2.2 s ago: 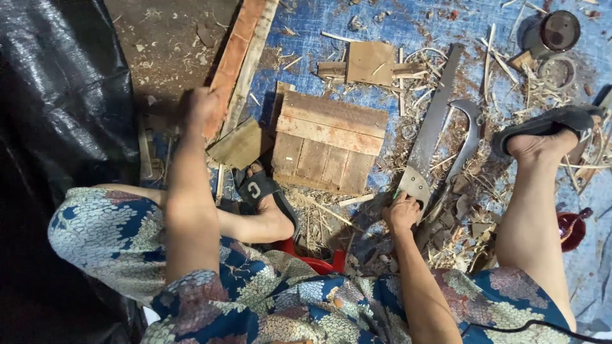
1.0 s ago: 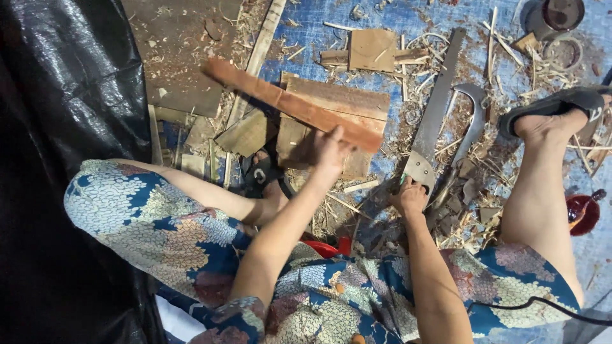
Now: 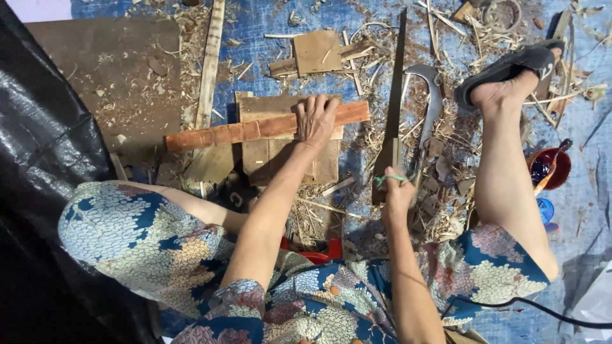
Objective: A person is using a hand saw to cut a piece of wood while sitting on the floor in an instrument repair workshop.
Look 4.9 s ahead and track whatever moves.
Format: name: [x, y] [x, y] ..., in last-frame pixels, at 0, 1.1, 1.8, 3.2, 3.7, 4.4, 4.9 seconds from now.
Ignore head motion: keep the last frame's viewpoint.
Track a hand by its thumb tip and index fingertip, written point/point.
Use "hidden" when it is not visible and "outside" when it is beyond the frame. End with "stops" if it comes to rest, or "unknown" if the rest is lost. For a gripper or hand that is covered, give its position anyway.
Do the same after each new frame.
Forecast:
reddish wooden fretboard strip: [268, 127] [258, 120] [255, 117] [251, 115] [251, 124] stops
hand saw: [394, 107] [351, 108] [382, 131] [346, 105] [347, 118] [340, 113] [340, 109]
wooden plank support block: [290, 140] [290, 140] [290, 140] [290, 140] [283, 140] [278, 140] [273, 141]
left hand: [336, 108]/[336, 105] [333, 99]/[331, 92] [342, 86]/[333, 84] [328, 87]/[324, 89] [230, 161]/[223, 163] [239, 168]/[237, 175] [322, 94]/[319, 88]
right hand: [388, 165]/[384, 181] [360, 189]/[353, 207] [379, 214]/[369, 224] [354, 189]/[349, 208] [356, 192]/[351, 211] [350, 188]/[347, 208] [350, 187]/[349, 206]

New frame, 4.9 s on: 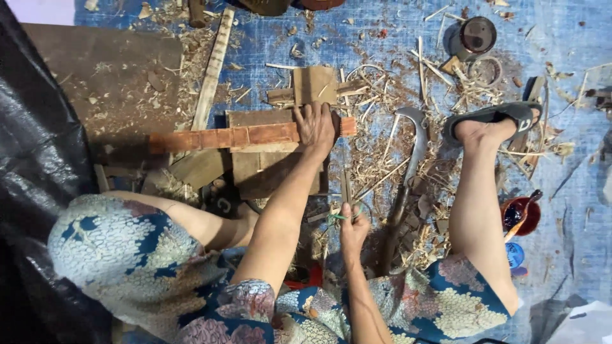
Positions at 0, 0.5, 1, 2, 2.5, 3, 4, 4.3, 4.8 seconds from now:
hand saw: [343, 129] [338, 140] [338, 129] [338, 134] [338, 121] [338, 114] [340, 132] stops
left hand: [326, 114]/[323, 108] [319, 107]/[319, 106] [319, 114]/[317, 109] [321, 110]/[319, 109] [321, 112]/[320, 110] [321, 112]/[320, 112] [330, 106]/[323, 105] [265, 126]/[256, 115] [244, 165]/[242, 171]
right hand: [347, 204]/[344, 222] [345, 212]/[343, 230] [345, 205]/[340, 223] [343, 208]/[336, 228] [345, 195]/[336, 213] [340, 189]/[333, 206] [343, 207]/[337, 228] [348, 206]/[341, 226] [350, 206]/[344, 227]

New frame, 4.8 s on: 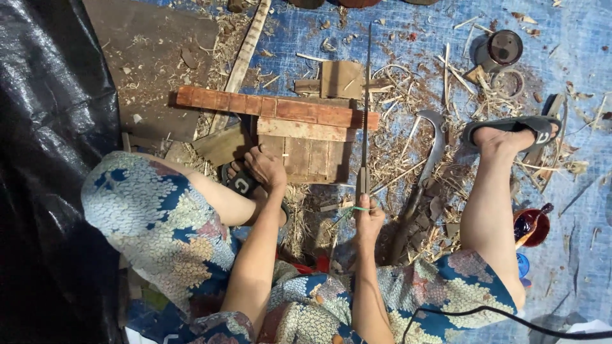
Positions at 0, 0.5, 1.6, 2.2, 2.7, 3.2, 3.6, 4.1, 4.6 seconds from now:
reddish wooden fretboard strip: [277, 108] [277, 108] [268, 117] [286, 114] [287, 127] [286, 124] stops
hand saw: [365, 124] [362, 123] [357, 130] [368, 135] [373, 136] [377, 130] [372, 132] [374, 123] [372, 137]
wooden plank support block: [303, 141] [313, 149] stops
left hand: [264, 146]/[262, 151] [297, 137]/[285, 121] [321, 104]/[312, 107] [361, 106]/[358, 107] [357, 141]/[350, 122] [364, 117]/[359, 116] stops
right hand: [367, 193]/[359, 213] [366, 190]/[359, 207] [359, 201]/[354, 220] [363, 208]/[355, 226] [370, 207]/[360, 225] [376, 201]/[366, 218] [371, 203]/[364, 220] [367, 197]/[360, 214] [368, 206]/[362, 226]

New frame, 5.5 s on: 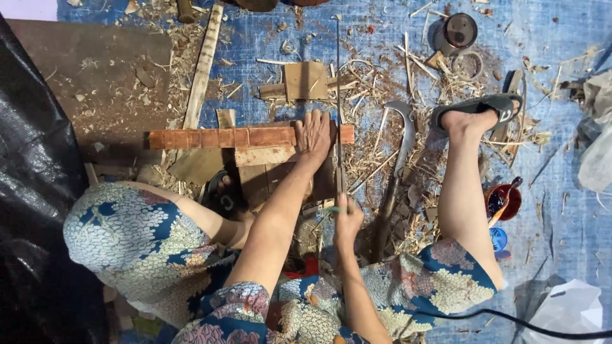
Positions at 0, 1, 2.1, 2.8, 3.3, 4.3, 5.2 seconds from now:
reddish wooden fretboard strip: [251, 137] [251, 139] [250, 140] [253, 139] [248, 137] [250, 121] [262, 120]
hand saw: [339, 124] [340, 161] [338, 152] [340, 124] [337, 138] [342, 148] [348, 161]
left hand: [325, 121]/[325, 120] [324, 123]/[324, 121] [327, 125]/[323, 126] [326, 123]/[325, 129] [323, 116]/[321, 121] [331, 125]/[328, 111] [253, 161]/[239, 153]
right hand: [341, 195]/[334, 209] [337, 240]/[335, 251] [340, 217]/[333, 237] [342, 194]/[336, 213] [342, 211]/[336, 231] [343, 221]/[332, 239] [344, 228]/[335, 246]

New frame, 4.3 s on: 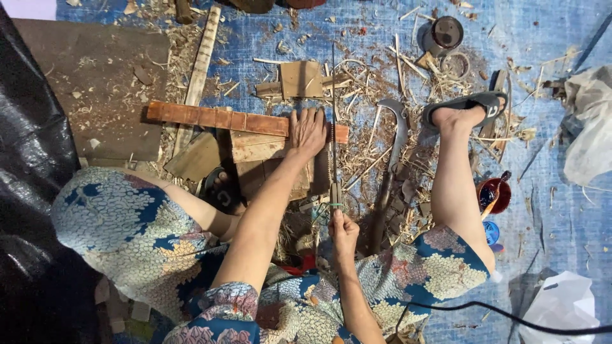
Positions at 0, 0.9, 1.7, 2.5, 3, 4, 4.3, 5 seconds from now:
reddish wooden fretboard strip: [248, 122] [260, 119] [261, 131] [254, 131] stops
hand saw: [335, 141] [341, 152] [344, 147] [339, 140] [340, 140] [339, 136] [340, 121] [339, 110]
left hand: [324, 123]/[321, 110] [252, 158]/[238, 152] [291, 142]/[282, 122] [329, 126]/[318, 113] [321, 117]/[318, 112] [328, 123]/[318, 113] [329, 118]/[318, 116] [324, 114]/[317, 113]
right hand: [338, 210]/[329, 228] [340, 217]/[333, 236] [345, 211]/[337, 228] [341, 206]/[333, 225] [341, 208]/[335, 225] [338, 207]/[332, 227] [339, 188]/[334, 210] [339, 175]/[334, 195]

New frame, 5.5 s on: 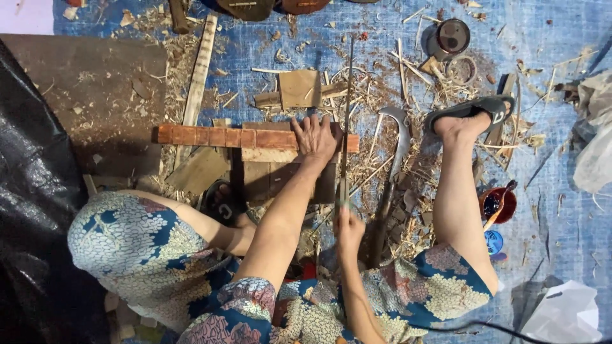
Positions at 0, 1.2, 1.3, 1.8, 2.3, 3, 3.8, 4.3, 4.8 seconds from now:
reddish wooden fretboard strip: [258, 139] [259, 139] [259, 138] [258, 140] [260, 138] [259, 138] [262, 136] [261, 142] [269, 146]
hand saw: [346, 136] [345, 136] [345, 158] [346, 151] [347, 120] [347, 154] [349, 153] [349, 157] [355, 167]
left hand: [336, 127]/[323, 125] [334, 127]/[324, 123] [333, 126]/[326, 121] [332, 125]/[324, 123] [327, 124]/[326, 120] [337, 131]/[333, 121] [335, 145]/[333, 124] [331, 153]/[329, 129] [300, 167]/[290, 145]
right hand: [342, 207]/[335, 228] [342, 206]/[336, 226] [344, 232]/[337, 249] [345, 218]/[339, 240] [348, 187]/[341, 210] [350, 220]/[340, 240] [352, 219]/[342, 237] [350, 225]/[341, 246] [359, 230]/[349, 246]

